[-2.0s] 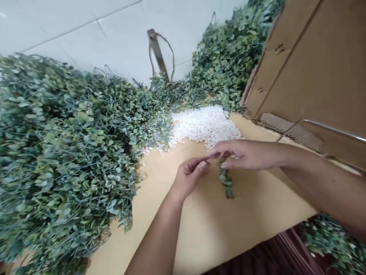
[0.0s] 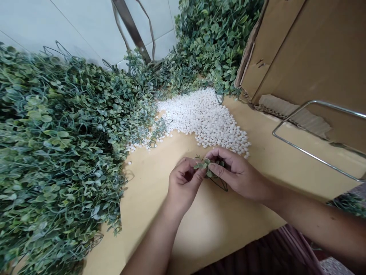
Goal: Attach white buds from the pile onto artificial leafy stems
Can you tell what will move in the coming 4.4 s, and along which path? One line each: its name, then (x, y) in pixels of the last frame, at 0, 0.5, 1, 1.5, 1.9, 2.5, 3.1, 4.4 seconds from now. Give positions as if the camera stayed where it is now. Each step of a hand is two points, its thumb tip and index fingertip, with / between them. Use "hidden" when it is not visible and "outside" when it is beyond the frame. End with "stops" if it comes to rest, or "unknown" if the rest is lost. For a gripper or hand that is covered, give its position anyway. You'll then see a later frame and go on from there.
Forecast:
green leafy stem with looped end: (209, 168) (208, 166) (209, 166) (209, 164) (208, 165) (220, 170) (208, 172) (209, 172)
left hand: (208, 168)/(204, 171) (223, 179)/(211, 167) (208, 168)/(203, 168) (220, 175)/(207, 159) (210, 168)/(204, 156) (207, 174)/(210, 172) (192, 161)/(195, 160) (205, 164)/(198, 160)
right hand: (208, 163)/(206, 164) (209, 165)/(208, 158) (213, 169)/(205, 165) (214, 164)/(209, 164) (210, 165)/(208, 168) (218, 157)/(214, 161) (210, 164)/(217, 177) (208, 163)/(205, 169)

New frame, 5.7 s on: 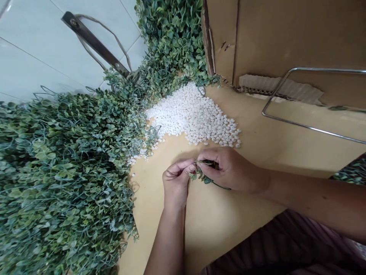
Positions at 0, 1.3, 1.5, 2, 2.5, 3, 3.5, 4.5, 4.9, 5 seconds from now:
green leafy stem with looped end: (204, 171) (207, 168) (207, 169) (207, 169) (206, 171) (207, 171) (209, 165) (206, 163) (212, 153) (209, 152)
left hand: (196, 165)/(192, 162) (197, 164)/(193, 159) (198, 164)/(194, 159) (197, 163)/(194, 158) (198, 163)/(195, 160) (201, 162)/(197, 161) (195, 171)/(191, 164) (193, 164)/(193, 159) (190, 153)/(190, 147) (190, 148)/(191, 143)
right hand: (199, 165)/(207, 174) (203, 164)/(204, 169) (203, 164)/(205, 170) (203, 164)/(204, 169) (202, 165)/(203, 171) (199, 163)/(201, 170) (199, 156)/(201, 158) (201, 155)/(210, 163) (208, 141)/(211, 148) (205, 142)/(210, 150)

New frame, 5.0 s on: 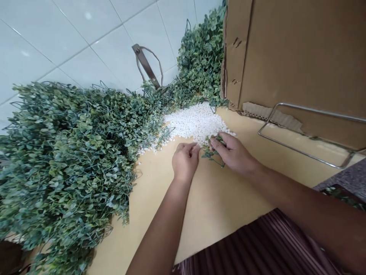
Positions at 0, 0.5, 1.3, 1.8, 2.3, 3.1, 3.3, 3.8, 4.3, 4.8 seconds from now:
green leafy stem with looped end: (212, 149) (210, 150) (213, 152) (213, 150) (211, 150) (213, 164) (210, 167) stops
white bud: hidden hidden (211, 143) (212, 141) (211, 140) (214, 155) (210, 159) (205, 160) (206, 163) (206, 163)
white bud: hidden hidden hidden (202, 141) (200, 142) (195, 152) (194, 155) (191, 162) (194, 163) (195, 162)
left hand: (196, 148)/(197, 145) (200, 144)/(203, 147) (200, 140)/(199, 138) (205, 142)/(203, 138) (204, 142)/(202, 139) (195, 159)/(196, 159) (194, 163)/(191, 159) (194, 164)/(192, 159) (194, 166)/(195, 160) (196, 166)/(197, 162)
right hand: (210, 140)/(212, 148) (205, 143)/(211, 149) (205, 148)/(207, 152) (206, 146)/(209, 151) (205, 146)/(207, 151) (207, 158)/(211, 164) (204, 163)/(207, 169) (201, 164)/(203, 170) (203, 166)/(204, 170) (204, 166)/(207, 170)

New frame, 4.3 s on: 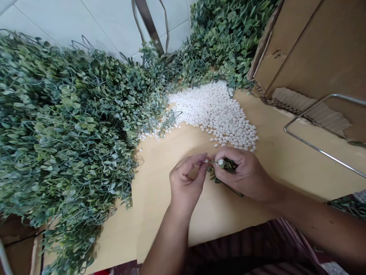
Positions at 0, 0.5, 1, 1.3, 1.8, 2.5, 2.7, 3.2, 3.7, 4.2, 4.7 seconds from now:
left hand: (206, 164)/(209, 158) (208, 163)/(210, 160) (209, 163)/(212, 159) (210, 162)/(213, 156) (214, 160)/(210, 157) stops

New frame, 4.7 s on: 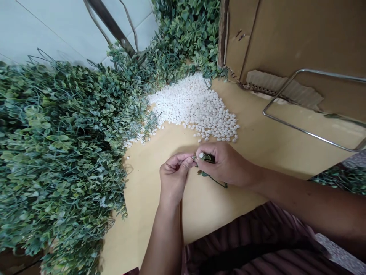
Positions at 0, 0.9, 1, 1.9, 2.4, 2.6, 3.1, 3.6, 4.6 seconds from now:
green leafy stem with looped end: (206, 165) (207, 162) (206, 165) (227, 165) (218, 171) (218, 177) (216, 174) (215, 172) (215, 171)
white bud: (201, 155) (210, 157) hidden hidden hidden hidden hidden hidden hidden
white bud: (192, 157) (193, 162) (202, 169) (251, 181) (245, 187) (244, 194) (243, 191) (242, 190) (241, 188)
white bud: hidden hidden hidden (201, 140) (199, 156) (198, 161) (196, 159) (199, 159) (200, 158)
left hand: (196, 157)/(193, 155) (203, 164)/(198, 162) (198, 163)/(193, 160) (199, 146)/(202, 140) (199, 154)/(199, 151) (201, 162)/(199, 156) (200, 160)/(196, 153) (202, 159)/(198, 155) (202, 156)/(199, 153)
right hand: (196, 160)/(201, 168) (195, 170)/(191, 167) (203, 181)/(194, 173) (217, 149)/(216, 157) (209, 157)/(209, 167) (205, 165)/(204, 172) (205, 163)/(203, 170) (205, 161)/(206, 169) (207, 159)/(212, 167)

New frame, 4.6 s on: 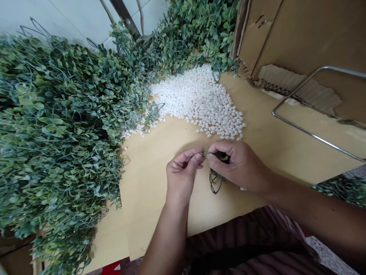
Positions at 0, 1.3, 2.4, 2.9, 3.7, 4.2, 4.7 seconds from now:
green leafy sprig: hidden hidden hidden hidden (160, 130) (203, 157) (198, 164)
left hand: (204, 153)/(201, 150) (206, 153)/(203, 150) (208, 155)/(205, 153) (154, 141)/(156, 137) (150, 146)/(158, 139) (165, 159)/(171, 157) (155, 131)/(159, 129)

